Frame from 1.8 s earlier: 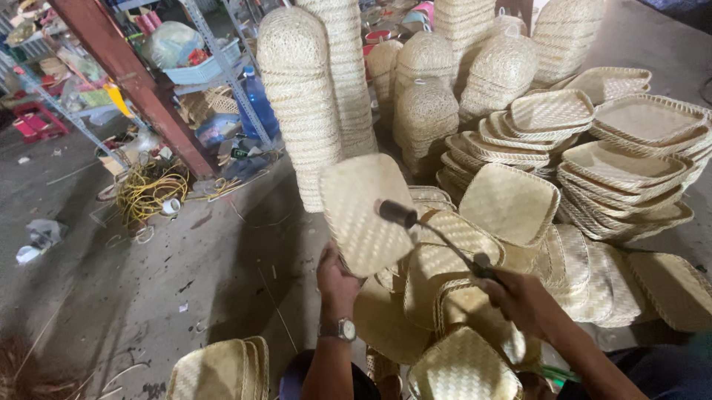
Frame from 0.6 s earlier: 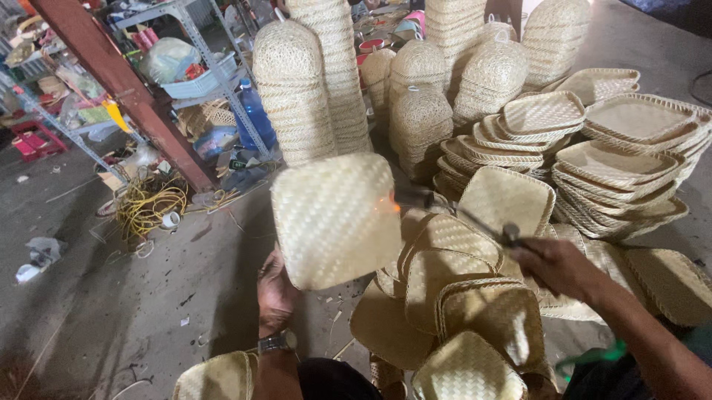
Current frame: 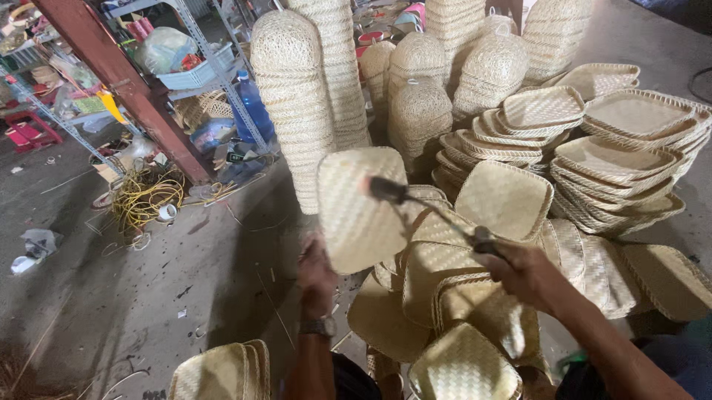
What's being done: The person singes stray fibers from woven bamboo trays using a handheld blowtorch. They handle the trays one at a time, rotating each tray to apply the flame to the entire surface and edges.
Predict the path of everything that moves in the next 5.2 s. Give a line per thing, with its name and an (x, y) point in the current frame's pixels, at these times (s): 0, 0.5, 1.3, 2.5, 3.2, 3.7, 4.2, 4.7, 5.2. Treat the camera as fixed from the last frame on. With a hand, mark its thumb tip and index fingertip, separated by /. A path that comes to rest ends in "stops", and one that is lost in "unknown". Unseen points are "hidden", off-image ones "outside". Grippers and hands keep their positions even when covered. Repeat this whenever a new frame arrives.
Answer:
handheld gas blowtorch: (438, 212) (470, 207) (446, 265) hidden hidden (513, 183) (548, 176) (548, 182) (535, 181)
square woven bamboo tray: (363, 209) (367, 216) (333, 224) (141, 359) (206, 371) stops
left hand: (317, 241)/(328, 233) (316, 240)/(323, 233) (316, 244)/(324, 235) (251, 368)/(248, 365) (259, 381)/(244, 380) (332, 268)/(323, 250) (455, 315)/(439, 298) (467, 297)/(465, 294) (472, 302)/(469, 296)
right hand: (485, 264)/(474, 250) (506, 245)/(505, 254) (481, 297)/(473, 288) unknown

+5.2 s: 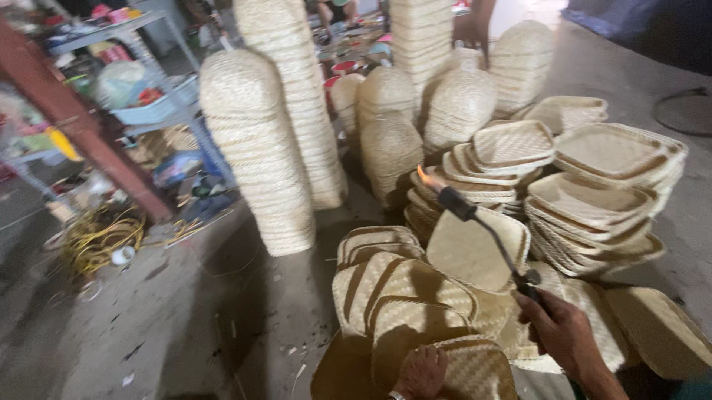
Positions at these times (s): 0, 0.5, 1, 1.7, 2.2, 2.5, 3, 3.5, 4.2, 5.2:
handheld gas blowtorch: (496, 238) (496, 245) (382, 296) (380, 259) (411, 298) (417, 318) (346, 272) (417, 293) (437, 236) (389, 325)
square woven bamboo tray: (465, 374) (442, 383) (340, 294) (315, 285) (301, 274) (295, 269) (314, 280) (302, 274) (338, 290) (355, 306)
left hand: (443, 364)/(440, 356) (386, 337)/(387, 332) (294, 312)/(304, 302) (274, 313)/(271, 300) (264, 313)/(264, 299) (261, 308)/(270, 306) (273, 313)/(275, 300) (264, 313)/(264, 301) (290, 337)/(299, 312) (294, 317)/(305, 313)
right hand: (522, 298)/(521, 309) (526, 304)/(526, 320) (436, 347)/(428, 322) (406, 306)/(408, 293) (442, 342)/(447, 328) (453, 372)/(451, 357) (381, 325)/(378, 303) (441, 342)/(442, 332) (419, 301)/(430, 305) (437, 372)/(434, 349)

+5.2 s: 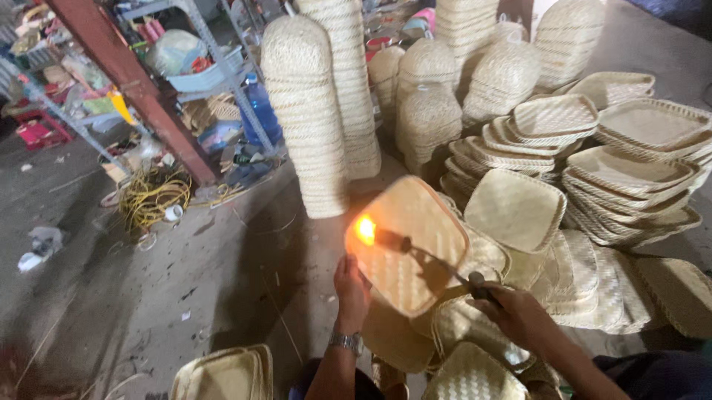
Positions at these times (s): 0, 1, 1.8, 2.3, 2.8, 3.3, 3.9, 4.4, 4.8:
handheld gas blowtorch: (439, 262) (462, 244) (438, 225) (466, 197) (430, 228) (426, 248) (467, 235) (438, 239) (452, 232)
square woven bamboo tray: (407, 244) (345, 224) (368, 252) (412, 283) (420, 290) (371, 240) (366, 244) (374, 243) (365, 245)
left hand: (349, 252)/(358, 251) (295, 259)/(297, 250) (314, 247)/(325, 252) (354, 250)/(354, 241) (416, 261)/(409, 262) (342, 247)/(348, 248) (322, 261)/(329, 260) (326, 257)/(334, 260) (317, 259)/(325, 255)
right hand: (484, 302)/(481, 284) (496, 282)/(495, 278) (483, 261)/(481, 256) (473, 259)/(480, 257) (442, 287)/(452, 277) (473, 286)/(472, 295) (490, 272)/(485, 281) (478, 275)/(470, 274) (493, 266)/(489, 278)

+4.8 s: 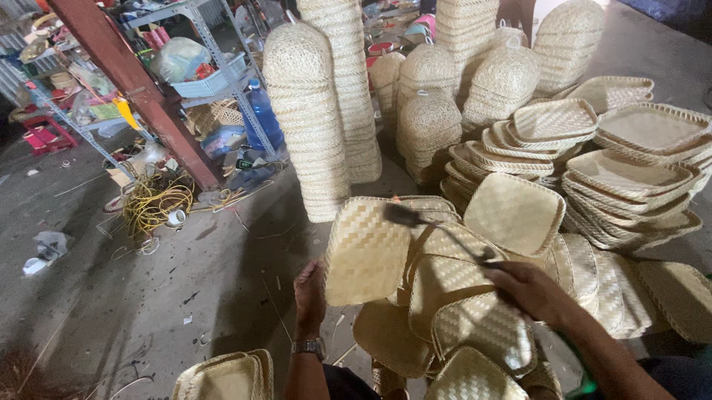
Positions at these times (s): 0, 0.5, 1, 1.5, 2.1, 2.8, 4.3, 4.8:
handheld gas blowtorch: (454, 238) (479, 250) (470, 269) (426, 240) (421, 280) (469, 264) (474, 229) (505, 221)
square woven bamboo tray: (368, 251) (362, 243) (360, 239) (367, 248) (323, 252) (337, 237) (280, 266) (218, 374)
left hand: (320, 265)/(329, 261) (308, 268)/(316, 269) (309, 263)/(315, 260) (330, 262)/(336, 254) (295, 274)/(300, 266) (290, 267)/(296, 256) (296, 290)/(295, 283) (268, 376)/(261, 372)
right hand: (494, 272)/(491, 284) (518, 283)/(514, 292) (514, 307)/(513, 314) (464, 274)/(458, 273) (463, 313)/(454, 305) (514, 291)/(509, 291) (485, 288)/(484, 286) unknown

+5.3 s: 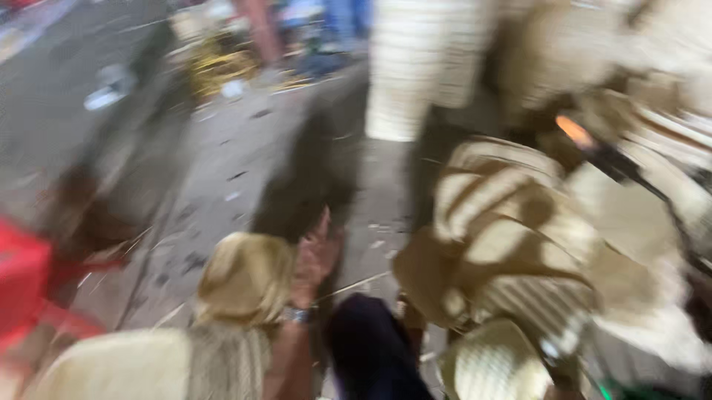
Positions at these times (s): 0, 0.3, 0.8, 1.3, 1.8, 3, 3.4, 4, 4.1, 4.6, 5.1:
handheld gas blowtorch: outside outside outside outside (687, 228) (662, 206) (673, 230) (605, 276) (613, 268) (608, 257) (666, 204)
square woven bamboo tray: (532, 311) (532, 311) (539, 314) (531, 269) (529, 181) (525, 197) (524, 180) (509, 155) (506, 148) (504, 141) (523, 166)
left hand: (344, 234)/(325, 221) (487, 271)/(488, 267) (503, 287)/(516, 270) (500, 240)/(497, 232) (477, 200)/(476, 206) (476, 199)/(473, 192) (474, 191)/(472, 186) (459, 183)/(462, 178) (456, 182)/(457, 182) (456, 186)/(458, 175) (470, 190)/(475, 180)

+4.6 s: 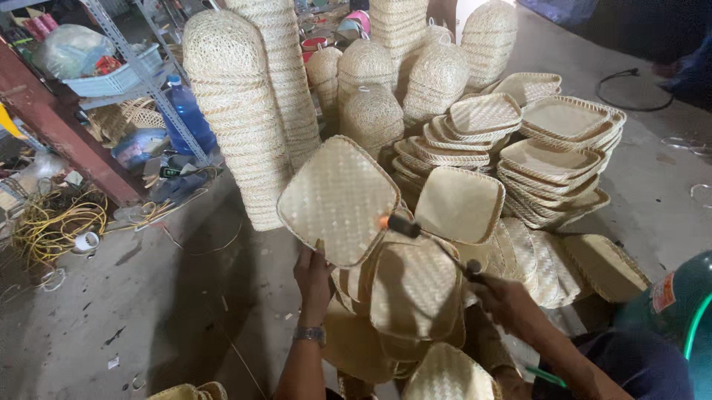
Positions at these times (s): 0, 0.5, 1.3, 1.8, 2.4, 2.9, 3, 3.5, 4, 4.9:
handheld gas blowtorch: (447, 250) (450, 201) (498, 178) (456, 191) (445, 238) (433, 274) (436, 279) (441, 256) (448, 217) (428, 248)
square woven bamboo tray: (338, 201) (360, 213) (404, 226) (447, 300) (390, 245) (336, 216) (331, 216) (335, 220) (347, 226) (347, 223)
left hand: (322, 249)/(321, 240) (333, 248)/(336, 238) (380, 282)/(384, 265) (377, 264)/(382, 258) (334, 253)/(337, 248) (291, 250)/(298, 247) (287, 254)/(292, 247) (291, 253)/(293, 248) (296, 251)/(304, 250) (300, 251)/(305, 248)
right hand: (480, 296)/(473, 283) (476, 237)/(471, 230) (473, 230)/(481, 236) (483, 250)/(486, 244) (473, 284)/(471, 278) (471, 315)/(467, 304) (475, 316)/(466, 300) (472, 286)/(477, 285) (478, 254)/(480, 248) (458, 285)/(455, 278)

